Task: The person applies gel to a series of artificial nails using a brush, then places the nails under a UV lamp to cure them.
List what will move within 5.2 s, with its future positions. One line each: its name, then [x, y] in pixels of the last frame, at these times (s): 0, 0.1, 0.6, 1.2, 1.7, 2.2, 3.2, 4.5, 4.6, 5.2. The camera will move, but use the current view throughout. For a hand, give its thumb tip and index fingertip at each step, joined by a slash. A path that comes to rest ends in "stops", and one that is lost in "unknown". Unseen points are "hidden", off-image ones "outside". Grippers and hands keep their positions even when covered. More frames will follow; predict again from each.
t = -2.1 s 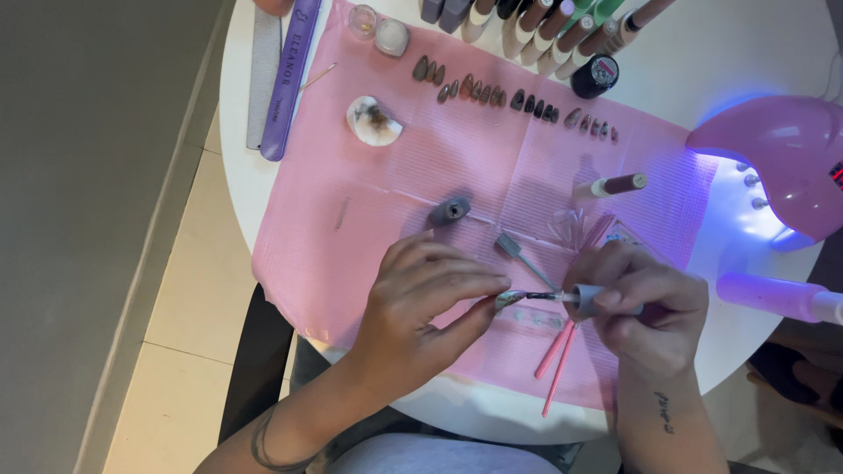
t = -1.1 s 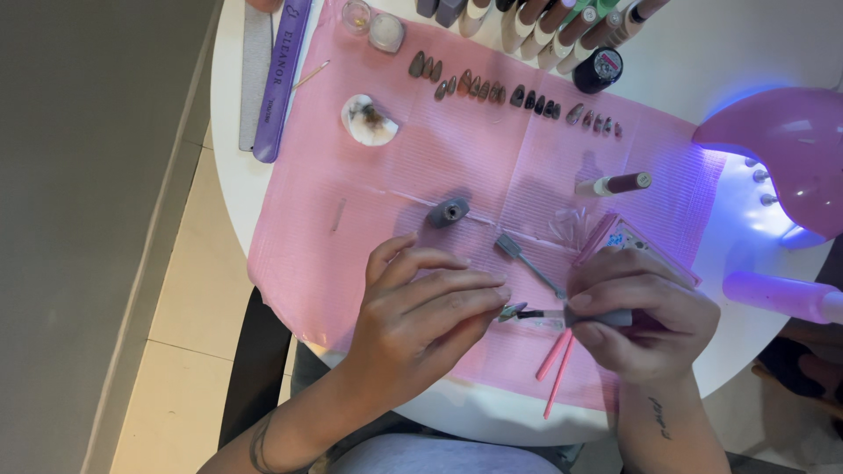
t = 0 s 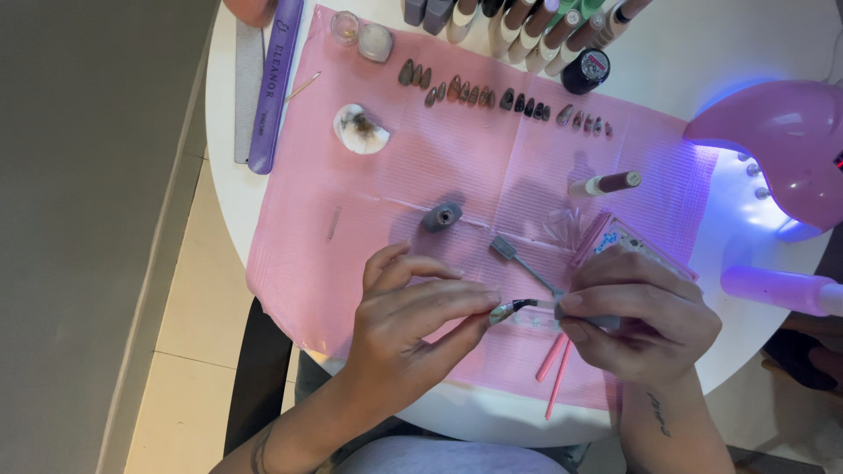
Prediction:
gray gel polish cap with brush: [580, 311] [583, 306] [569, 322] [494, 225] [454, 219] [505, 201] [563, 291] [526, 227] [508, 219] [446, 220]
decorated artificial nail on small stand: [501, 312] [501, 311] [504, 308] [417, 259] [420, 264] [420, 263] [496, 283] [431, 263] [428, 262] [416, 264]
left hand: [490, 305]/[493, 304] [493, 307]/[493, 303] [506, 315]/[498, 301] [421, 273]/[413, 258] [421, 274]/[414, 261] [420, 271]/[414, 259] [499, 299]/[490, 278] [434, 261]/[430, 257] [428, 262]/[421, 258] [422, 260]/[412, 257]
right hand: [557, 310]/[572, 297] [563, 304]/[578, 292] [546, 325]/[563, 307] [468, 228]/[480, 224] [431, 217]/[441, 212] [491, 190]/[495, 191] [551, 291]/[568, 271] [496, 222]/[502, 220] [474, 217]/[482, 212] [429, 217]/[429, 212]

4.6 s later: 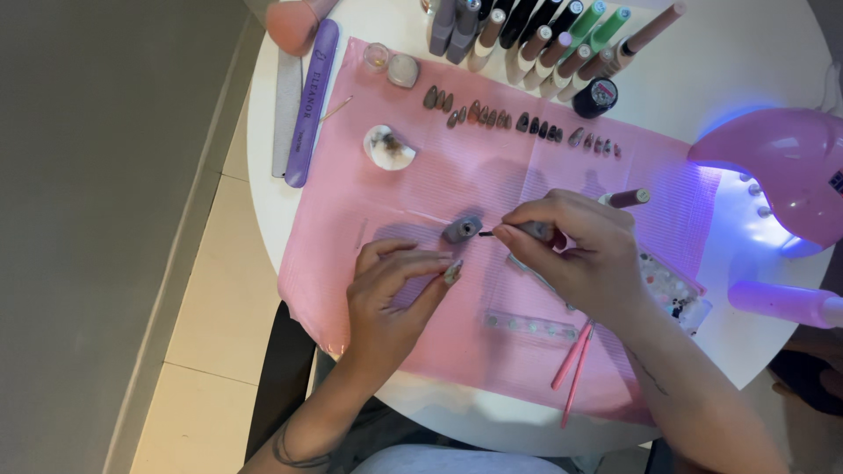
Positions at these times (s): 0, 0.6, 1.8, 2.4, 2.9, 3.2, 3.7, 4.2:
gray gel polish cap with brush: [529, 230] [469, 232] [450, 244] stops
decorated artificial nail on small stand: [453, 270] [442, 271] [750, 254] [720, 196] [737, 201] [719, 204] [712, 194] hidden
pink UV nail lamp: [784, 167] [784, 167] [781, 164] [837, 154] outside outside outside outside
left hand: [453, 270]/[447, 266] [448, 268]/[440, 265] [744, 263]/[740, 250] [722, 209]/[716, 196] [722, 220]/[722, 193] [713, 224]/[711, 201] [711, 207]/[712, 196] [734, 310]/[754, 296]
right hand: [499, 228]/[506, 223] [455, 228]/[455, 223] [821, 255]/outside outside outside outside outside [839, 270]/outside

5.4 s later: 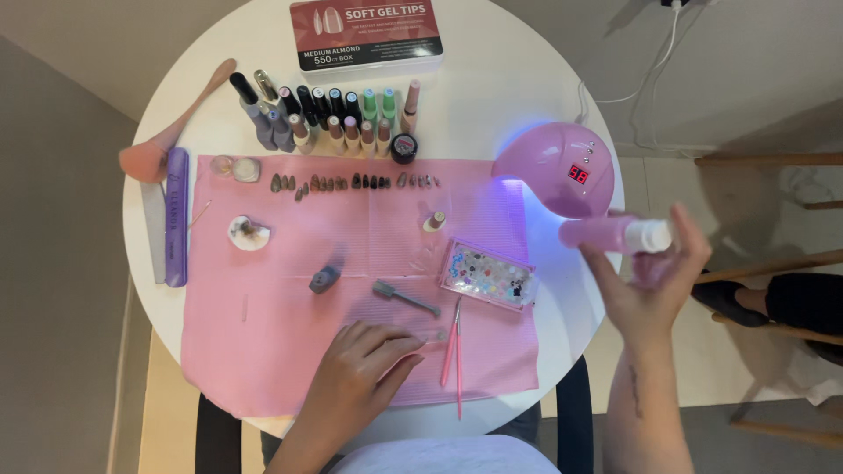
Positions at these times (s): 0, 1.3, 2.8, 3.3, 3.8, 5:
pink bottle with white cap: [614, 234] [478, 112] stops
pink box of rhinestones: [487, 276] [538, 259] [514, 90] stops
clear nail stand holder strip: [419, 338] [418, 337] [395, 340] stops
shorter pink nail art brush: [450, 344] [450, 344] [451, 330] [469, 331] [541, 279] [532, 281]
longer pink nail art brush: [458, 363] [458, 363] [458, 363] [473, 334] [527, 335] [544, 332]
left hand: [418, 356]/[420, 344] [397, 356]/[398, 342] [373, 358]/[366, 355] [396, 359]/[390, 350] [385, 361]/[379, 351] [380, 356]/[377, 352]
right hand: [578, 249]/[664, 209] [545, 303]/[580, 239] [468, 356]/[446, 353] [470, 363]/[471, 354] [540, 297]/[539, 296] [543, 344]/[549, 327]

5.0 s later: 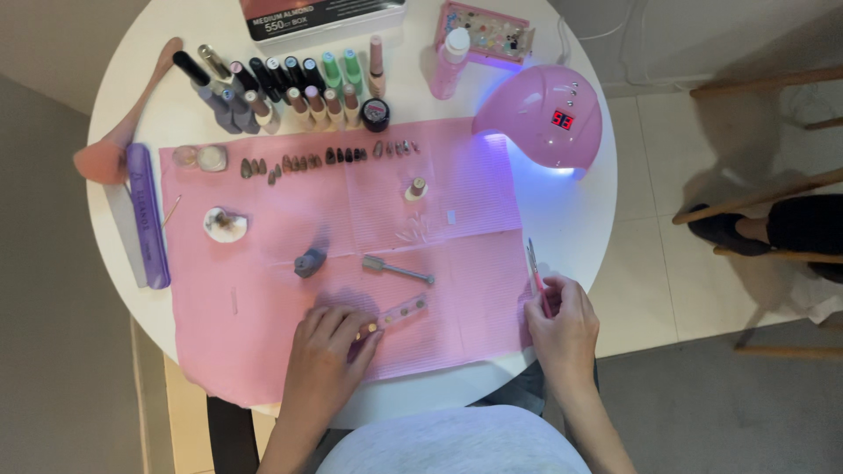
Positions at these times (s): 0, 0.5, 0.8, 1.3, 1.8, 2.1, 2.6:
clear nail stand holder strip: [393, 316] [394, 315] [386, 320] [402, 314] [464, 297] stops
longer pink nail art brush: [540, 287] [545, 240] stops
gray nail magnet wand: [396, 270] [396, 270] [391, 267] [543, 238] [563, 235] stops
left hand: [375, 331]/[372, 327] [379, 335]/[373, 326] [377, 332]/[372, 329] [380, 332]/[379, 327] [443, 306]/[441, 305] [443, 315]/[446, 302] [443, 320]/[446, 300]
right hand: [540, 299]/[545, 282] [533, 237]/[539, 237] [406, 276]/[411, 274] [545, 255]/[547, 256] [568, 246]/[565, 256] [587, 201]/[602, 184] [577, 159]/[584, 88]

